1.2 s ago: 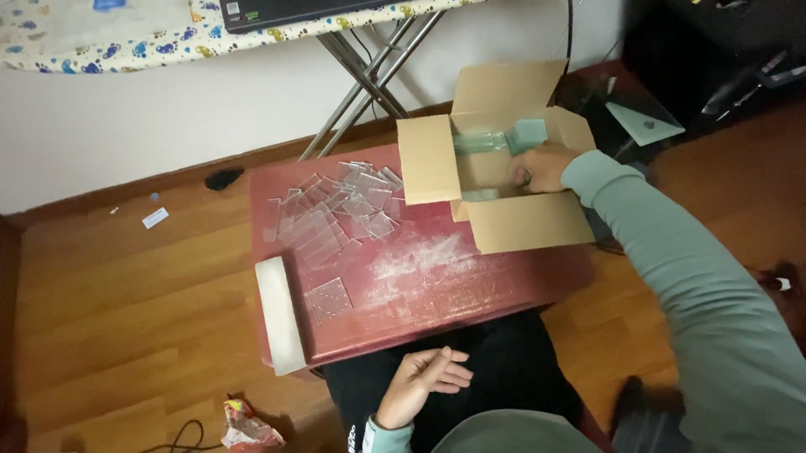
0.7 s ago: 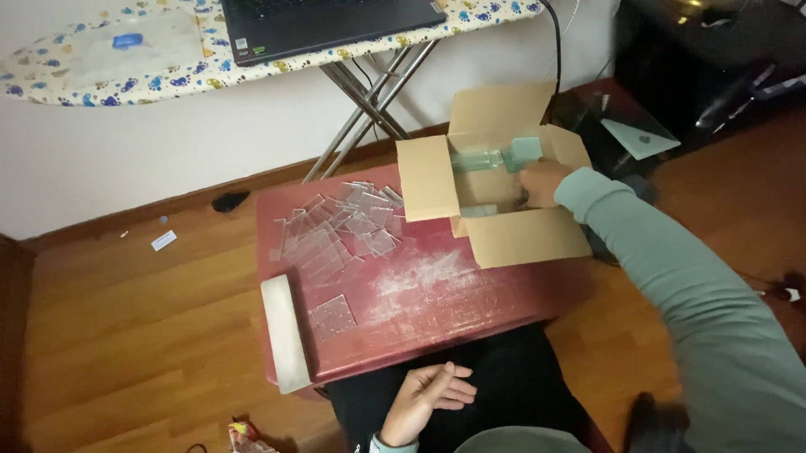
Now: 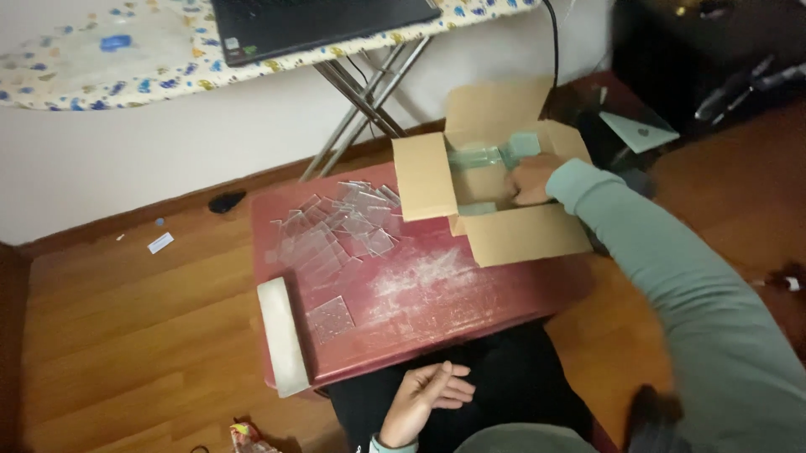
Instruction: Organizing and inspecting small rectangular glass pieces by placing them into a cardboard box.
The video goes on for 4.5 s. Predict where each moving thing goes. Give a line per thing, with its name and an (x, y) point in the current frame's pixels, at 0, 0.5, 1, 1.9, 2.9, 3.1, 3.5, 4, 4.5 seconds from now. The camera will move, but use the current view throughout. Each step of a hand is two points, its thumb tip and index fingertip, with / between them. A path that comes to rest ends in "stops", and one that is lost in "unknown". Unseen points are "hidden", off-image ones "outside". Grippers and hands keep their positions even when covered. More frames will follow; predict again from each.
small stack of rectangular glass pieces: hidden (520, 194) (521, 188) (535, 143) (426, 358) (435, 367) (452, 381) (456, 384) (477, 401)
left hand: (445, 364)/(465, 374) (446, 372)/(465, 383) (444, 372)/(463, 383) (444, 371)/(463, 381) (426, 372)/(415, 333) (426, 368)/(429, 342) (451, 377)/(453, 342) (450, 377)/(445, 336) (477, 428)/(471, 360)
right hand: (522, 199)/(518, 195) (536, 203)/(522, 205) (523, 204)/(518, 197) (548, 148)/(556, 135) (446, 377)/(433, 340) (444, 409)/(439, 337) (456, 408)/(440, 342) (459, 410)/(443, 354) (490, 409)/(469, 392)

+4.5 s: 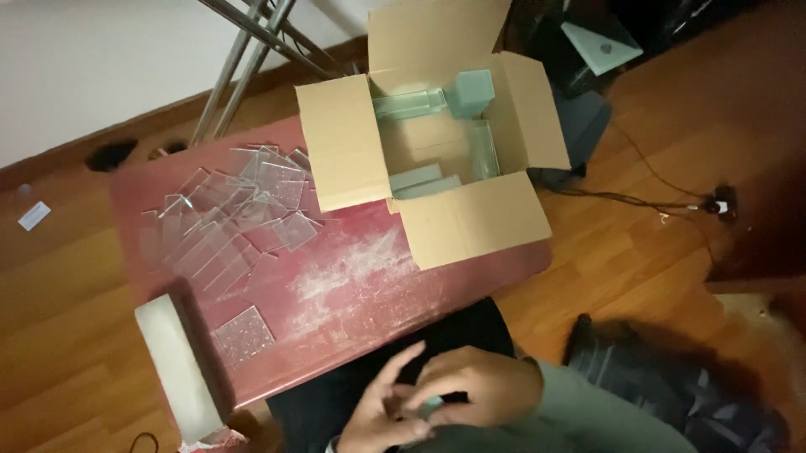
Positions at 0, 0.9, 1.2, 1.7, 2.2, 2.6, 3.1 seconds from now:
small stack of rectangular glass pieces: (426, 406) (429, 150) (420, 170) (410, 178) (403, 167) stops
left hand: (427, 430)/(422, 345) (461, 395)/(477, 387) (464, 395)/(484, 394) (468, 392)/(483, 387) (458, 376)/(474, 369) (457, 366)/(471, 360) (463, 373)/(478, 367)
right hand: (438, 426)/(414, 412) (447, 148)/(434, 132) (434, 168)/(423, 162) (418, 171)/(410, 159) (475, 154)/(475, 141) (474, 164)/(474, 142) (489, 152)/(481, 138)

